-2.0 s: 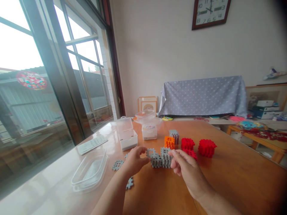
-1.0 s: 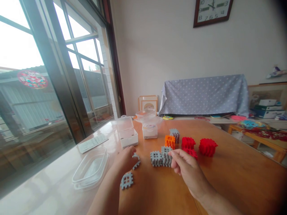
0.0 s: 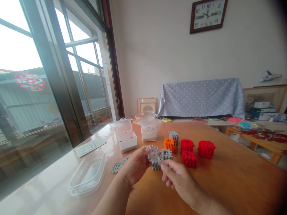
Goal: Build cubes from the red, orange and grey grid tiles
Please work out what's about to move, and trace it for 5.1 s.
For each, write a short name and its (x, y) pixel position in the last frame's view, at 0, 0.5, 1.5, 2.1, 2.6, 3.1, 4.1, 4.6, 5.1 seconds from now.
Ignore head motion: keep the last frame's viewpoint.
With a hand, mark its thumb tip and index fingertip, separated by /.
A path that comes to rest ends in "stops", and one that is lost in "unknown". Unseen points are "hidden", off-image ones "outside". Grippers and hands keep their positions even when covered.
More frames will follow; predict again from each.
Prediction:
grey grid tile: (156, 159) (165, 155) stops
grey grid tile: (153, 152) (159, 154) (151, 152) (155, 158) stops
grey grid tile: (137, 170) (137, 170) (137, 170) (137, 170) (137, 170) (137, 170) (138, 164) (138, 161) (147, 152)
left hand: (149, 150)/(153, 152) (155, 160)/(156, 155) (149, 158)/(147, 151) (154, 164)/(150, 155) (135, 164)/(135, 158) (138, 166)/(140, 158) unknown
right hand: (164, 164)/(160, 170) (171, 158)/(169, 164) (176, 152)/(170, 157) (174, 152)/(169, 159) (173, 155)/(170, 161) stops

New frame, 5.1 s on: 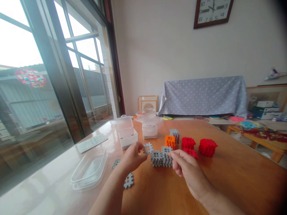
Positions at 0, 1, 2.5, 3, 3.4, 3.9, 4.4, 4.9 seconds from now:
grey grid tile: (148, 149) (156, 152) (155, 153) hidden hidden hidden hidden hidden
grey grid tile: (131, 156) (131, 156) (137, 160) (152, 150) (154, 155) (153, 147) (156, 151) (156, 152)
grey grid tile: (117, 164) (117, 164) (117, 164) (117, 164) (117, 164) (117, 164) (117, 164) (128, 173)
left hand: (144, 155)/(143, 150) (150, 159)/(152, 155) (139, 167)/(135, 157) (150, 158)/(152, 146) (159, 165)/(160, 148) (151, 155)/(150, 145) (153, 158)/(152, 147) (137, 143)/(138, 140)
right hand: (173, 153)/(171, 159) (173, 152)/(171, 159) (172, 155)/(172, 163) (170, 155)/(168, 161) (170, 155)/(171, 166) (175, 150)/(173, 159) (175, 151)/(171, 155) (172, 156)/(170, 161)

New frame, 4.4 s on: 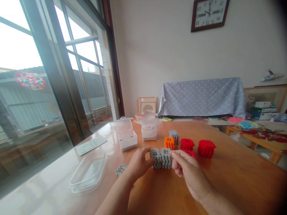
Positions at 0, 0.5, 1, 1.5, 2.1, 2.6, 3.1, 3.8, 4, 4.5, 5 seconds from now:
grey grid tile: (121, 170) (129, 175) (137, 180) (145, 184) (142, 170) (139, 167) (162, 158) (164, 161) stops
left hand: (152, 160)/(152, 149) (136, 144)/(138, 142) (130, 155)/(131, 160) (141, 163)/(140, 167) (142, 163)/(140, 170) (137, 163)/(137, 158) (159, 163)/(152, 152) (171, 166)/(164, 152) (169, 165)/(163, 152) (170, 166)/(165, 152) (167, 169)/(163, 153)
right hand: (174, 152)/(170, 156) (171, 157)/(169, 163) (170, 164)/(168, 169) (171, 163)/(169, 168) (170, 163)/(168, 168) (170, 163)/(168, 168) (169, 161)/(166, 168) (169, 162)/(170, 168) (169, 162)/(169, 168) (169, 161)/(170, 171) (172, 157)/(173, 170)

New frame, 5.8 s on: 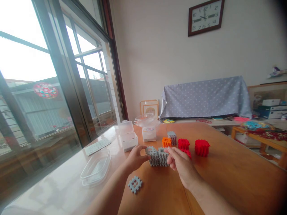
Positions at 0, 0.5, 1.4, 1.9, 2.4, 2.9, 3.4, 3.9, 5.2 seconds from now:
stacked grey grid tiles: (159, 159) (159, 159) (159, 159) (159, 159) (159, 159) (154, 153) (153, 152) (155, 153) (157, 155)
grey grid tile: (135, 185) (135, 185) (141, 163) (153, 150) (152, 150) (153, 150) hidden hidden hidden
left hand: (149, 157)/(147, 148) (151, 157)/(149, 147) (143, 171)/(144, 160) (157, 152)/(153, 146) (152, 155)/(151, 144) (154, 156)/(152, 148) (154, 161)/(151, 144) (154, 160)/(152, 146) (152, 164)/(153, 151)
right hand: (170, 148)/(166, 153) (171, 147)/(167, 153) (170, 149)/(168, 154) (173, 146)/(170, 150) (172, 146)/(172, 152) (170, 147)/(169, 154) (169, 152)/(169, 150) (167, 155)/(167, 149) unknown

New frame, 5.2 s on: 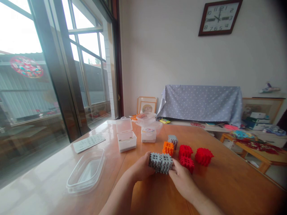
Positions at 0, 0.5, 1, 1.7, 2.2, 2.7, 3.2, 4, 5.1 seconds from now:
left hand: (154, 172)/(154, 156) (153, 173)/(151, 152) (154, 173)/(151, 149) (156, 167)/(149, 149) (146, 146)/(144, 144) (144, 150)/(144, 151) (116, 177)/(118, 173) (89, 188)/(91, 179) (106, 167)/(105, 155)

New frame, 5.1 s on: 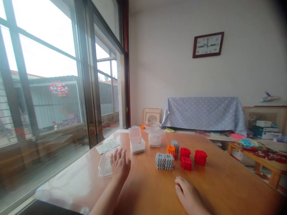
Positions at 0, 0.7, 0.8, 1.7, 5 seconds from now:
small plastic box with hinged lid: (137, 145) (138, 143) (138, 142) (141, 160) (141, 162)
left hand: (127, 159)/(125, 151) (139, 146)/(140, 143) (139, 146)/(140, 145) (140, 165)/(143, 162) unknown

